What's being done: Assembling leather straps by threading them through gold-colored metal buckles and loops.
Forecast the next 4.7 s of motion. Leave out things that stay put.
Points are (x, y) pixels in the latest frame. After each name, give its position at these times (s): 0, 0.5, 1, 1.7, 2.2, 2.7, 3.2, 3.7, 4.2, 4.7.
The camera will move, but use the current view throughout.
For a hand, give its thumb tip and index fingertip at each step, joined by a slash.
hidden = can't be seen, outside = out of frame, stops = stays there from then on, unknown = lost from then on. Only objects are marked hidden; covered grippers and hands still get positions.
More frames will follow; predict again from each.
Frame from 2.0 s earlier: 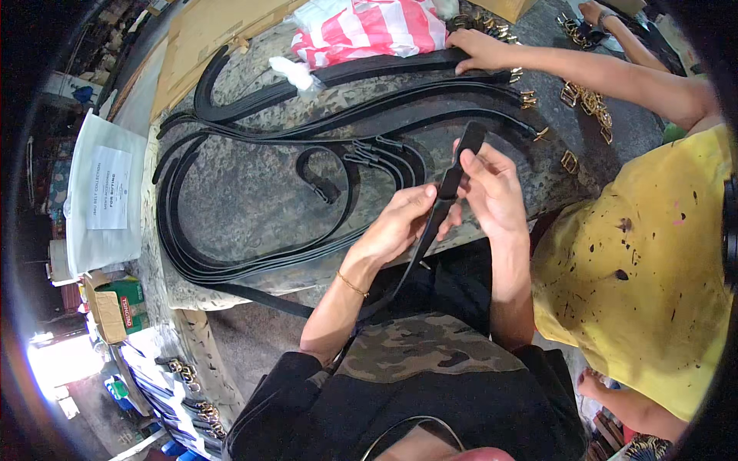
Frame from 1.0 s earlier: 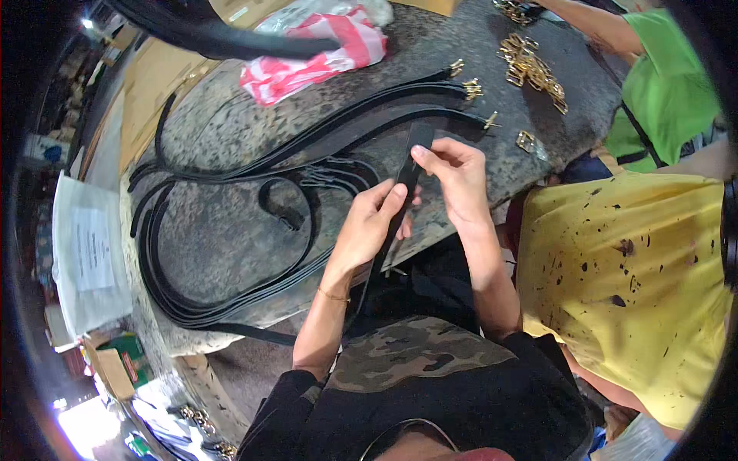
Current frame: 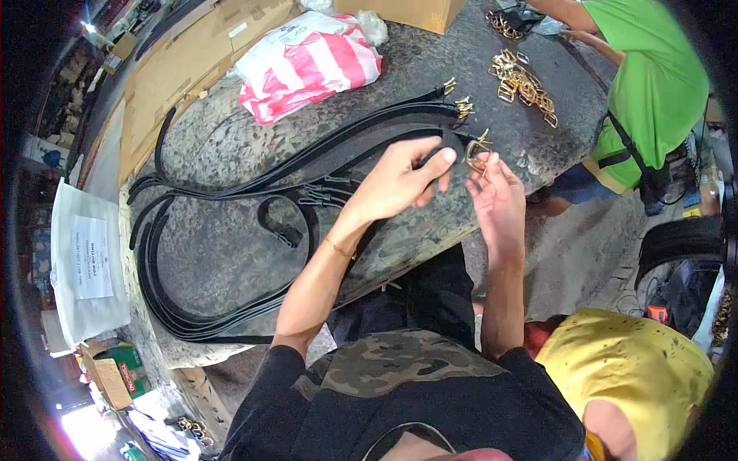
black leather strap: (364, 240) (440, 185) (420, 201) (420, 217) (431, 209) (438, 213) (452, 222) (428, 229) (426, 235) (416, 238)
gold metal buckle: (477, 156) (473, 163) (466, 174) (488, 175) (476, 164) (427, 222) (439, 190) (433, 186) (458, 235) (448, 249)
left hand: (455, 158)/(452, 169) (419, 194)/(424, 205) (416, 192)/(425, 194) (400, 216)/(435, 189) (408, 214)/(445, 184) (415, 218)/(444, 187) (428, 246)/(450, 211) (427, 245)/(439, 217) (420, 249)/(431, 227) (413, 249)/(425, 226)
right hand: (494, 156)/(478, 154) (466, 175)/(453, 182) (492, 170)/(467, 163) (451, 212)/(482, 157) (483, 177)/(470, 169) (450, 216)/(439, 217) (452, 221)/(443, 215) (466, 183)/(447, 167) (453, 197)/(428, 187) (452, 225)/(427, 211)

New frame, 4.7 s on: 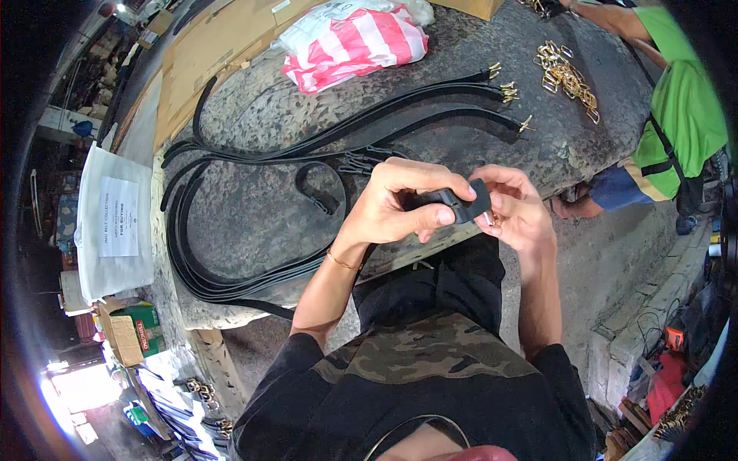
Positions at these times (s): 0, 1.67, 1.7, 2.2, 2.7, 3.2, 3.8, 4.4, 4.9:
black leather strap: (457, 207) (450, 213) (449, 216) (459, 221) (460, 220) (434, 225) (426, 224) (409, 204) (420, 204)
gold metal buckle: (490, 217) (456, 225) (459, 221) (469, 227) (461, 200) (445, 208) (460, 188) (442, 176) (455, 168)
left hand: (454, 217)/(467, 195) (429, 231)/(442, 215) (429, 232)/(442, 216) (435, 248)/(450, 227) (438, 244)/(451, 227) (431, 233)/(441, 217) (435, 230)/(444, 204) (435, 205)/(428, 164) (451, 207)/(445, 166)
right hand: (494, 199)/(470, 183) (463, 188)/(450, 180) (466, 186)/(451, 179) (476, 198)/(460, 193) (478, 195)/(463, 185) (454, 204)/(447, 190) (457, 197)/(457, 183) (457, 198)/(462, 169) (460, 187)/(459, 146)

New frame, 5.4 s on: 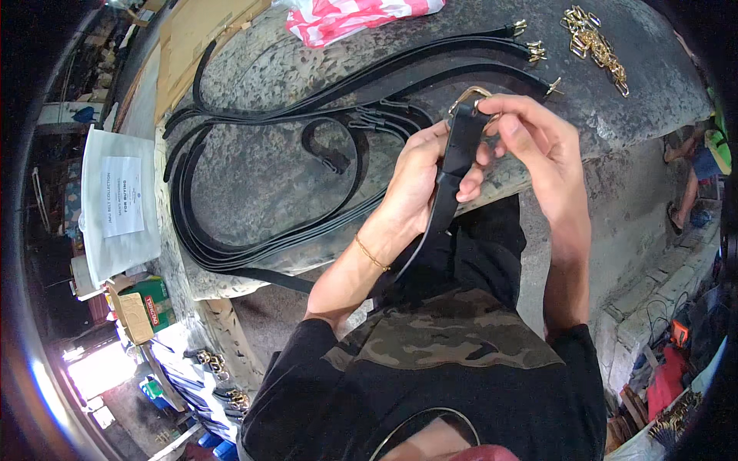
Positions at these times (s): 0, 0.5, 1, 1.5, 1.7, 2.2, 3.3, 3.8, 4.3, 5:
black leather strap: (445, 202) (443, 207) (455, 196) (465, 200) (455, 225) (365, 257) (479, 208) (485, 169) (476, 181) (474, 191)
gold metal buckle: (470, 100) (476, 108) (459, 107) (470, 123) (485, 127) (500, 138) (502, 129) (510, 128) (514, 120) (523, 105)
left hand: (456, 131)/(480, 134) (460, 137)/(486, 144) (435, 103)/(493, 131) (498, 163)/(474, 106) (505, 167)/(485, 118) (520, 173)/(511, 114) (487, 136)/(521, 161) (506, 167)/(504, 170) (479, 138)/(500, 162) (486, 145)/(490, 193)
right hand: (497, 119)/(490, 112) (494, 119)/(485, 113) (495, 126)/(492, 114) (511, 130)/(511, 122) (523, 134)/(516, 127) (558, 125)/(551, 109) (503, 110)/(501, 117) (509, 106)/(501, 80) (519, 94)/(524, 87) (531, 81)/(546, 82)

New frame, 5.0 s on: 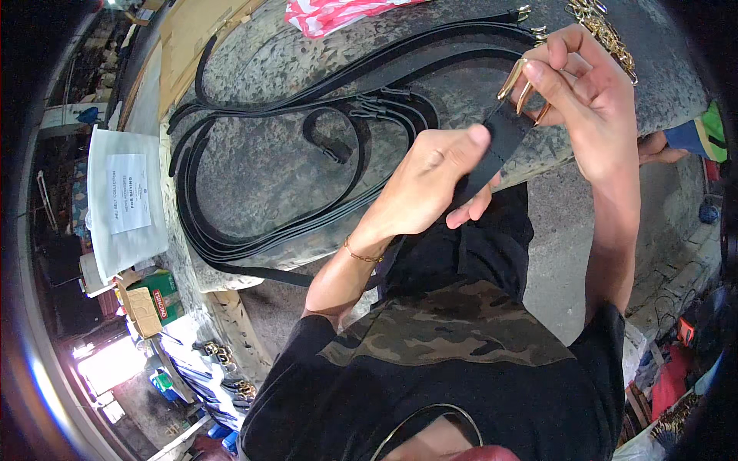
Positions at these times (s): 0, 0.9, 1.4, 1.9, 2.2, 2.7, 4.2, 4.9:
black leather strap: (475, 180) (483, 152) (490, 177) (501, 203) (485, 188) (470, 181) (385, 216) (385, 223)
gold metal buckle: (526, 90) (522, 103) (549, 190) (538, 211) (539, 208) (551, 94) (521, 125) (494, 133)
left hand: (487, 132)/(492, 182) (489, 166)/(507, 127) (476, 191)/(478, 175) (476, 236)/(472, 164) (484, 225)/(467, 172) (477, 223)/(446, 176) (500, 162)/(486, 121) (503, 170)/(473, 113)
right hand: (533, 64)/(549, 65) (532, 103)/(515, 76) (540, 193)/(552, 181) (530, 226)/(543, 236) (532, 212)/(549, 218) (529, 111)/(535, 100) (515, 119)/(505, 118) (521, 156)/(495, 101)

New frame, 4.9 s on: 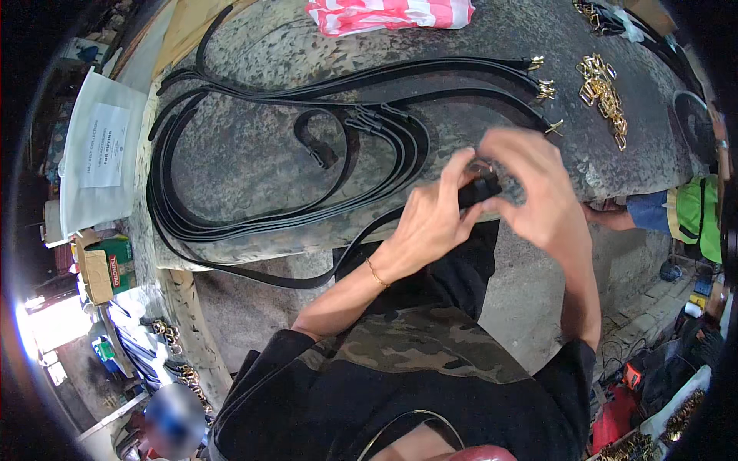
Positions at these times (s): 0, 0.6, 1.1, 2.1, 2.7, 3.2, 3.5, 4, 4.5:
black leather strap: (360, 236) (356, 261) (269, 170) (311, 132) (331, 128) (320, 119) (321, 120) (312, 117) (357, 141)
gold metal buckle: (482, 172) (600, 128) (557, 134) (578, 157) (532, 100) (531, 102) (540, 105) (532, 103) (543, 108)
left hand: (480, 206)/(467, 150) (260, 303)/(266, 295) (111, 189)/(111, 185) (163, 133)/(166, 129) (181, 121)/(186, 107) (182, 99)/(186, 93) (183, 118)/(186, 112) (189, 99)/(188, 100) (187, 95)/(178, 91)
right hand: (501, 197)/(492, 144) (596, 148)/(585, 131) (554, 145)/(552, 133) (577, 160)/(576, 148) (464, 139)/(460, 112) (463, 108)/(461, 99) (465, 114)/(459, 103) (441, 132)/(424, 116) (465, 127)/(472, 101)

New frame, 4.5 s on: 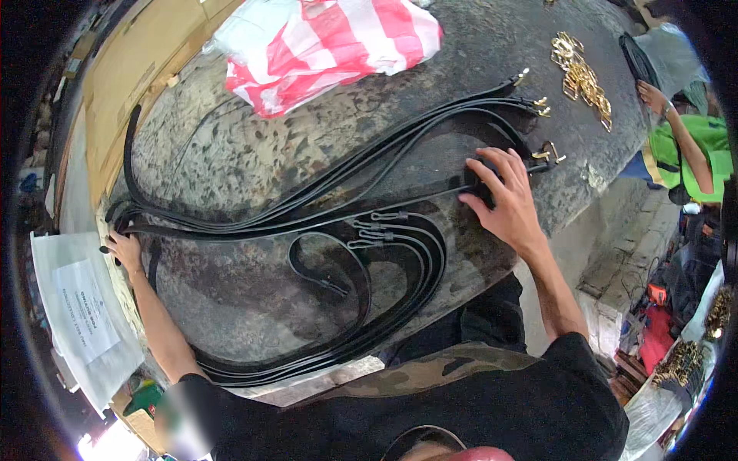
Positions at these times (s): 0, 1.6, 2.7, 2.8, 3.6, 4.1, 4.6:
black leather strap: (334, 214) (282, 226) (430, 184) (453, 172) (462, 170) stops
gold metal buckle: (553, 154) hidden (541, 140) stops
black belt with gold buckle: (346, 163) (346, 163) (346, 163) (346, 163) (387, 114) (402, 129) (406, 120)
left hand: (128, 226)/(117, 225) (134, 240)/(124, 250) (467, 150)/(446, 93) (482, 146)/(462, 92) (479, 79)/(473, 69) (498, 85)/(496, 71) (502, 92)/(509, 77)
right hand: (471, 192)/(474, 163) (527, 159)/(538, 141) (525, 150)/(547, 132) (527, 143)/(550, 126) (522, 144)/(541, 112) stops

